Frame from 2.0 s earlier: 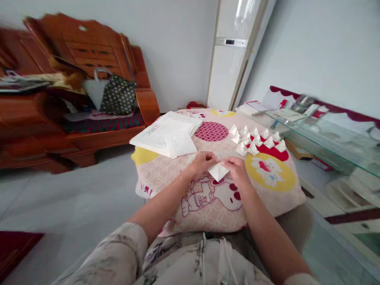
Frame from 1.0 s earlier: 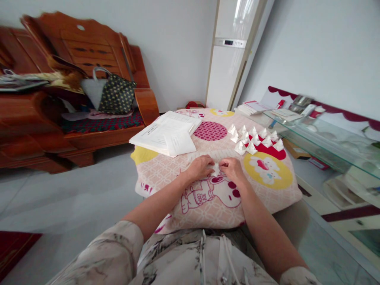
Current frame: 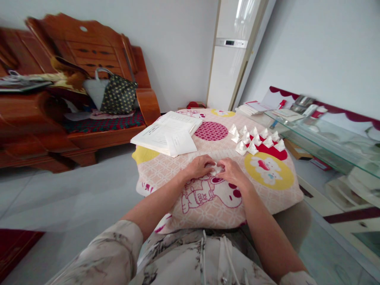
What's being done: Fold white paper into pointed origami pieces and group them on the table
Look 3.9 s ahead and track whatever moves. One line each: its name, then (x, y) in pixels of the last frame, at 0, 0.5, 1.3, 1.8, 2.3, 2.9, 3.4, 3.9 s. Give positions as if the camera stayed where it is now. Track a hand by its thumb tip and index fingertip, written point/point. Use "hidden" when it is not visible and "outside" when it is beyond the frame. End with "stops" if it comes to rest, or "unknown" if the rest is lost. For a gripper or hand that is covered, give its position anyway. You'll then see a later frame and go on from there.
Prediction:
folded white origami paper: (216, 170) (214, 169) (215, 169) (215, 168) (212, 168) (215, 162) (216, 166) (215, 168)
left hand: (212, 168)/(215, 166) (203, 168)/(214, 166) (207, 169)/(214, 167) (211, 165)/(216, 159) (211, 163)/(211, 163) (211, 164)/(211, 154) (212, 170)/(211, 163) (211, 167)/(215, 169)
right hand: (217, 174)/(217, 168) (217, 175)/(216, 166) (222, 175)/(221, 181) (219, 171)/(215, 169) (220, 168)/(219, 157) (221, 165)/(221, 154) (221, 165)/(218, 161) (223, 173)/(215, 173)

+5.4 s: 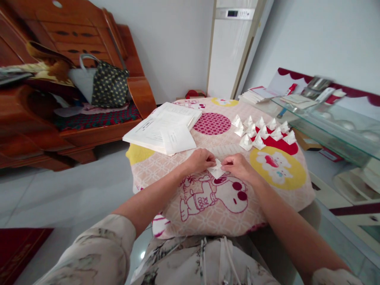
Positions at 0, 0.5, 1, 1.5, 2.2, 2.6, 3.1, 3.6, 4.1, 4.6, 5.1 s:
left hand: (214, 164)/(212, 168) (215, 168)/(212, 171) (208, 167)/(208, 168) (210, 167)/(208, 166) (216, 163)/(214, 165) (216, 163)/(214, 165) (217, 163)/(214, 165) (216, 163)/(214, 163) (208, 160)/(210, 160) (206, 167)/(210, 163) (213, 164)/(215, 164)
right hand: (222, 167)/(223, 171) (221, 169)/(223, 173) (224, 168)/(226, 173) (224, 169)/(228, 172) (227, 170)/(228, 172) (228, 168)/(229, 171) (229, 169)/(229, 172) (221, 167)/(219, 165) stops

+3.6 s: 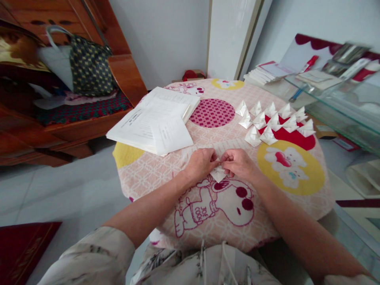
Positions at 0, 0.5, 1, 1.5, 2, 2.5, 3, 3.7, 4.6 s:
folded white origami paper: (218, 173) (216, 171) (217, 171) (218, 173) (218, 173) (218, 174) (217, 173) (219, 171) (216, 166)
left hand: (217, 162)/(214, 162) (207, 159)/(210, 158) (206, 167)/(209, 162) (214, 164)/(216, 165) (207, 168)/(216, 166) (208, 167)/(222, 163) (207, 167)/(220, 164) (208, 168)/(220, 166) (219, 155)/(224, 149)
right hand: (223, 167)/(221, 165) (220, 165)/(219, 163) (221, 165)/(220, 163) (219, 165)/(220, 164) (219, 164)/(220, 164) (219, 166)/(221, 164) (220, 168)/(220, 165) (229, 168)/(230, 169) (221, 161)/(225, 162)

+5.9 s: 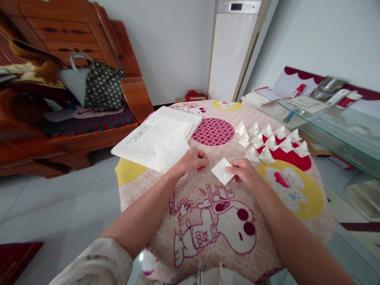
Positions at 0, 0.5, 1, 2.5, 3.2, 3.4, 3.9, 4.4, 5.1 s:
folded white origami paper: (223, 171) (225, 171) (224, 161) (221, 163) (221, 170) stops
left hand: (207, 163)/(208, 166) (221, 169)/(221, 166) (220, 165)/(216, 162) (213, 163)/(218, 164) (213, 173)/(214, 176) (214, 170)/(214, 172) (216, 168)/(213, 170) stops
right hand: (224, 169)/(227, 175) (223, 167)/(225, 171) (225, 163)/(225, 157) (227, 164)/(225, 172) (223, 177)/(224, 184) (225, 174)/(222, 173) (227, 173)/(226, 175) stops

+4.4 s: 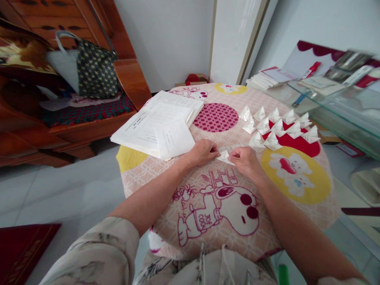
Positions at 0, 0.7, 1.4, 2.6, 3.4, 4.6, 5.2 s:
left hand: (218, 154)/(215, 156) (219, 154)/(214, 156) (225, 160)/(226, 163) (221, 161)/(227, 161) (215, 153)/(223, 148) (209, 155)/(218, 150) (219, 154)/(216, 157)
right hand: (230, 158)/(230, 161) (231, 158)/(229, 161) (233, 161)/(234, 162) (227, 161)/(228, 162) (223, 157)/(224, 158) (223, 158)/(225, 158) (227, 150)/(232, 151)

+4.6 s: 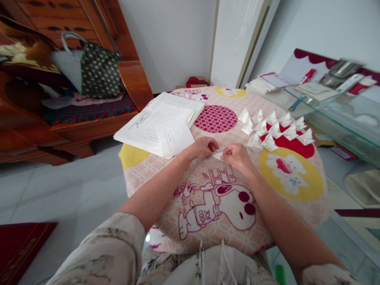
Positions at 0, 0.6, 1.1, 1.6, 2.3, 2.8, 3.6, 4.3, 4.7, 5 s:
folded white origami paper: (220, 156) (225, 154) (228, 148) (226, 149) (234, 146) (228, 149) (227, 148) (227, 149) (225, 147) (225, 146)
left hand: (209, 155)/(217, 150) (219, 154)/(215, 156) (225, 157)/(221, 160) (223, 159)/(221, 161) (220, 147)/(219, 147) (223, 145)/(221, 146) (221, 147)/(222, 143) (223, 153)/(224, 144) (222, 149)/(220, 143) (223, 143)/(221, 141)
right hand: (223, 158)/(224, 158) (226, 150)/(231, 151) (225, 152)/(229, 160) (223, 153)/(226, 161) (232, 147)/(235, 158) (236, 142)/(228, 152) (234, 146)/(232, 152) (232, 149)/(231, 148) (231, 149)/(229, 148) (228, 151)/(226, 147)

